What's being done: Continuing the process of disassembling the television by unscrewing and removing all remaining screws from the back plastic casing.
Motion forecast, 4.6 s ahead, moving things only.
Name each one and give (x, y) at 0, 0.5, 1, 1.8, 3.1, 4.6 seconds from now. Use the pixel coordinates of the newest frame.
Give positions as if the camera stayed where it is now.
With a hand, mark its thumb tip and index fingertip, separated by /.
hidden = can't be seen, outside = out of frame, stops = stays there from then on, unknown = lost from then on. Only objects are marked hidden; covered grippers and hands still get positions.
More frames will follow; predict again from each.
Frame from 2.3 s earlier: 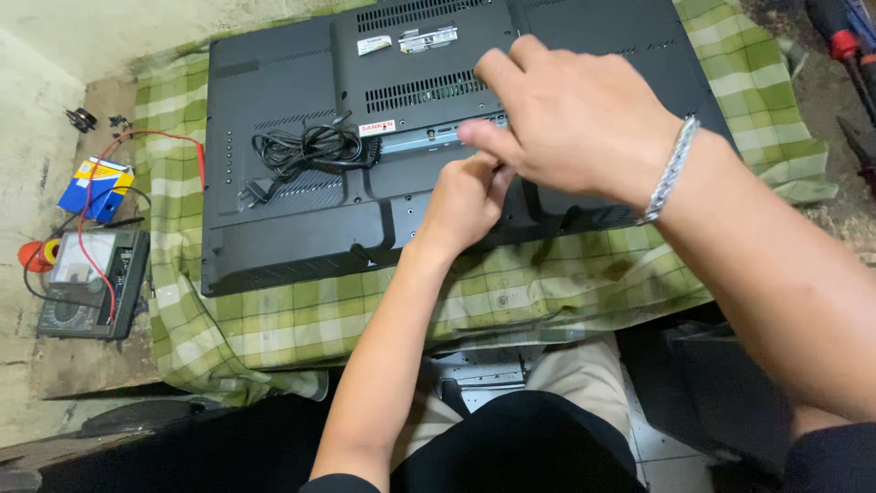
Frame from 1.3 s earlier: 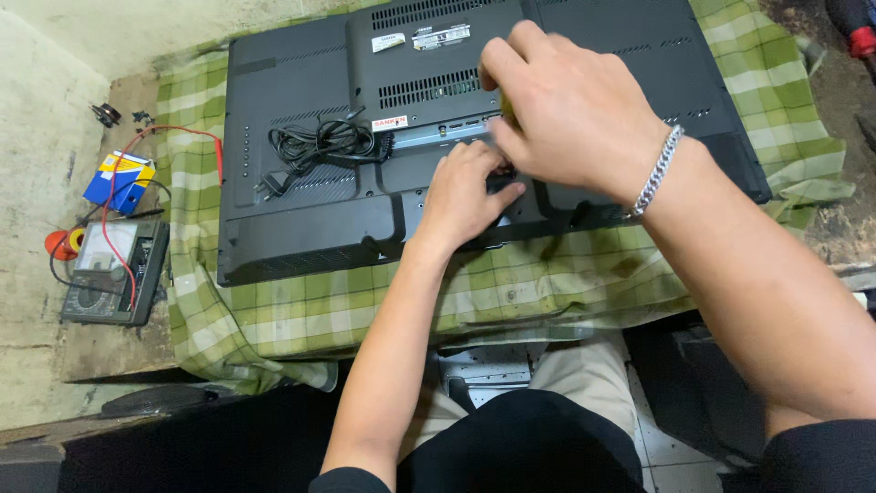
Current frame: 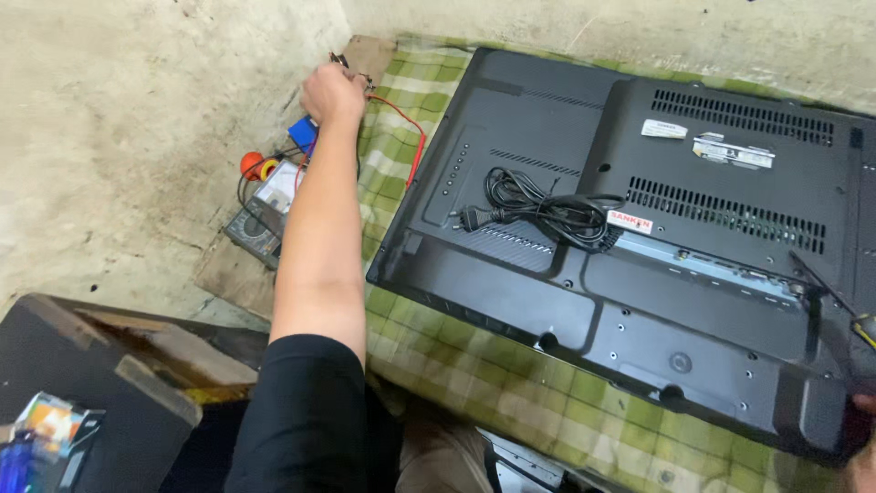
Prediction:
yellow and black screwdriver: (857, 323) (868, 322) outside outside outside outside
left hand: (362, 79)/(355, 81) (348, 72)/(339, 71) (765, 264)/(798, 241) outside outside outside/(869, 466)
right hand: (836, 413)/(862, 374) outside/(852, 397) outside outside outside (874, 488)/outside

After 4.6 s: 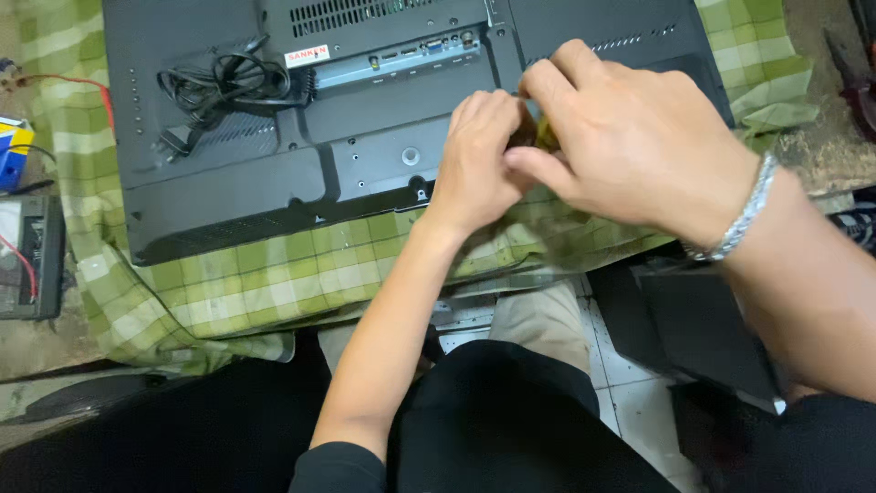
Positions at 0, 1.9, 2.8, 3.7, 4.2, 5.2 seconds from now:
yellow and black screwdriver: (543, 133) hidden outside outside (823, 69) outside
left hand: (534, 146)/(516, 144) outside outside (711, 127)/(718, 64) (772, 104)/(767, 39) (791, 99)/(774, 63)

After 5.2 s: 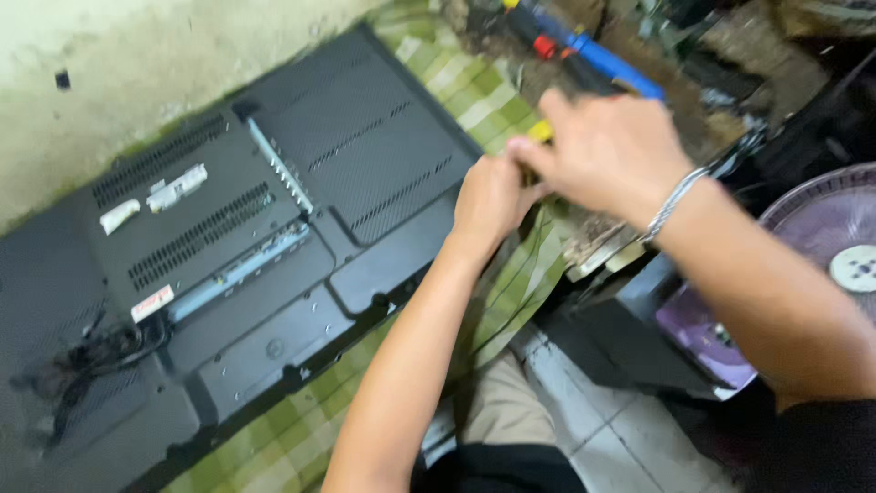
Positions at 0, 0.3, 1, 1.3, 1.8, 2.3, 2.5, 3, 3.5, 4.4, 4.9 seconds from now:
yellow and black screwdriver: (538, 137) (540, 160) (543, 177) (560, 159) (565, 132) (537, 141) (536, 144) (523, 160) (511, 150) (524, 107) (506, 111)
left hand: (546, 187)/(524, 166) (537, 195)/(524, 191) (519, 194)/(518, 187) (526, 194)/(521, 186) (465, 128)/(463, 139) (468, 147)/(482, 137) (475, 145)/(485, 149) (509, 168)/(508, 149) (521, 162)/(499, 171) (506, 148)/(522, 145) (492, 150)/(497, 165)
right hand: (510, 146)/(557, 122) (542, 154)/(545, 138) (552, 162)/(537, 138) (567, 152)/(554, 135) (560, 134)/(563, 110) (535, 143)/(535, 121) (519, 127)/(555, 118) (497, 119)/(525, 104) (479, 117)/(510, 95) (532, 111)/(522, 81) (505, 107)/(504, 79)

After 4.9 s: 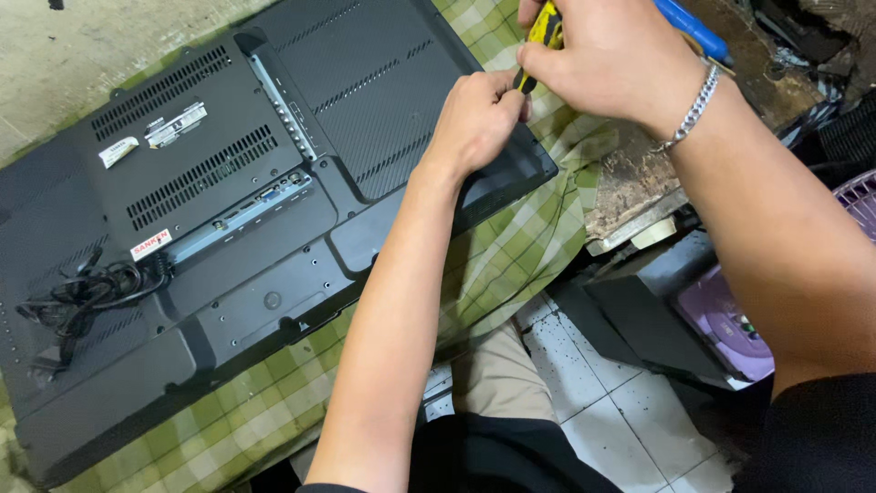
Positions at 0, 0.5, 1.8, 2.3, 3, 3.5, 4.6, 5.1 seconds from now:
yellow and black screwdriver: (534, 58) (516, 84) (500, 91) outside (208, 132) (198, 129) hidden (177, 132)
left hand: (514, 104)/(518, 123) (508, 114)/(530, 124) (498, 134)/(489, 116) (487, 108)/(475, 100) (221, 186)/(232, 171) (242, 168)/(253, 171) (242, 160)/(243, 162) (256, 163)/(228, 168)
right hand: (534, 51)/(536, 17) (506, 63)/(527, 50) (500, 47)/(478, 23) outside (220, 118)/(185, 95) (201, 110)/(181, 93) unknown

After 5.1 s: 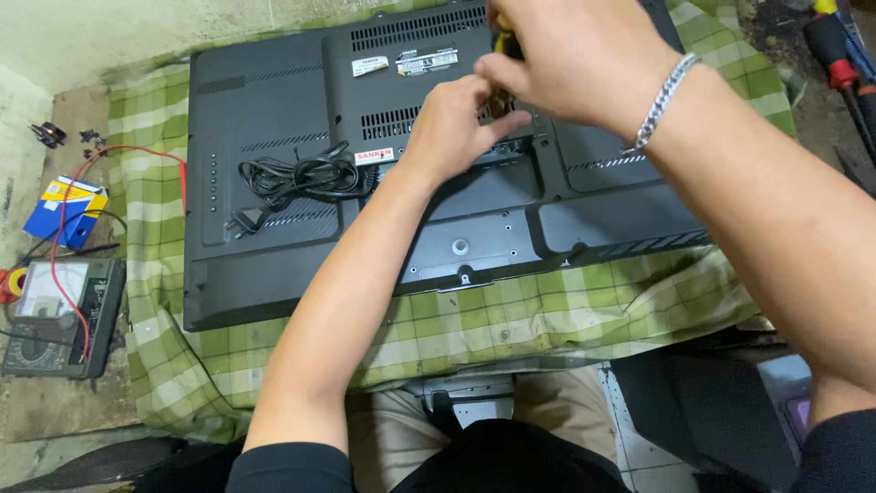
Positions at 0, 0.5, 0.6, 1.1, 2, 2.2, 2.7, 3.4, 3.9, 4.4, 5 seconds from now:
yellow and black screwdriver: (505, 68) (517, 65) (520, 66) (524, 76) (520, 71) (521, 66) (530, 65) (535, 63) (574, 68) (587, 82) hidden
left hand: (528, 121)/(495, 116) (497, 143)/(502, 120) (496, 143)/(502, 121) (497, 142)/(501, 123) (496, 143)/(507, 127) (494, 142)/(507, 128) (497, 143)/(507, 124) (496, 142)/(507, 122) (484, 92)/(486, 112) (465, 84)/(475, 104) (441, 62)/(441, 65)
right hand: (494, 56)/(509, 26) (528, 51)/(522, 30) (529, 50)/(523, 32) (537, 53)/(529, 39) (525, 68)/(515, 37) (526, 60)/(517, 33) (536, 64)/(528, 38) (542, 64)/(532, 36) (579, 62)/(578, 36) (590, 75)/(591, 52) (548, 127)/(533, 116)

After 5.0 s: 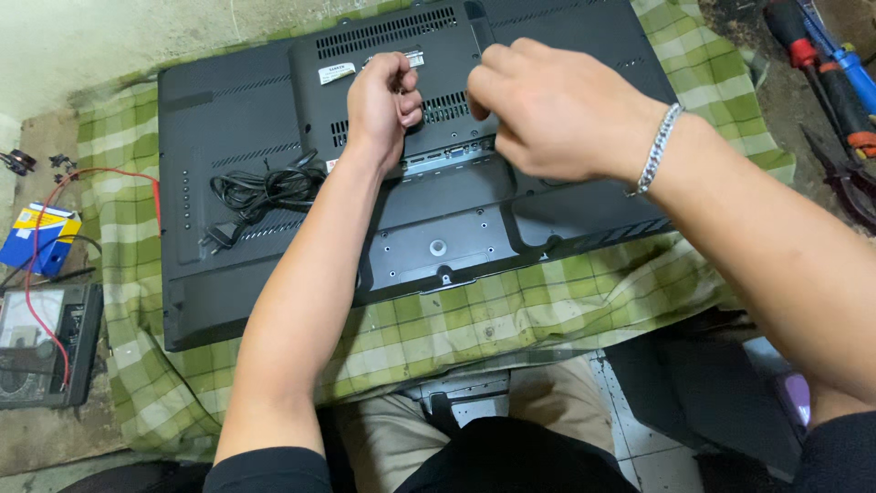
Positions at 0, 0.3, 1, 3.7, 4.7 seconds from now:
yellow and black screwdriver: hidden hidden (514, 106) (521, 101) (525, 68)
left hand: (403, 64)/(403, 67) (399, 79)/(412, 62) (412, 82)/(423, 65) (541, 119)/(505, 129) (534, 119)/(506, 125)
right hand: (508, 123)/(493, 113) (506, 125)/(490, 114) (521, 111)/(511, 93) (539, 76)/(526, 33) (483, 53)/(530, 9)

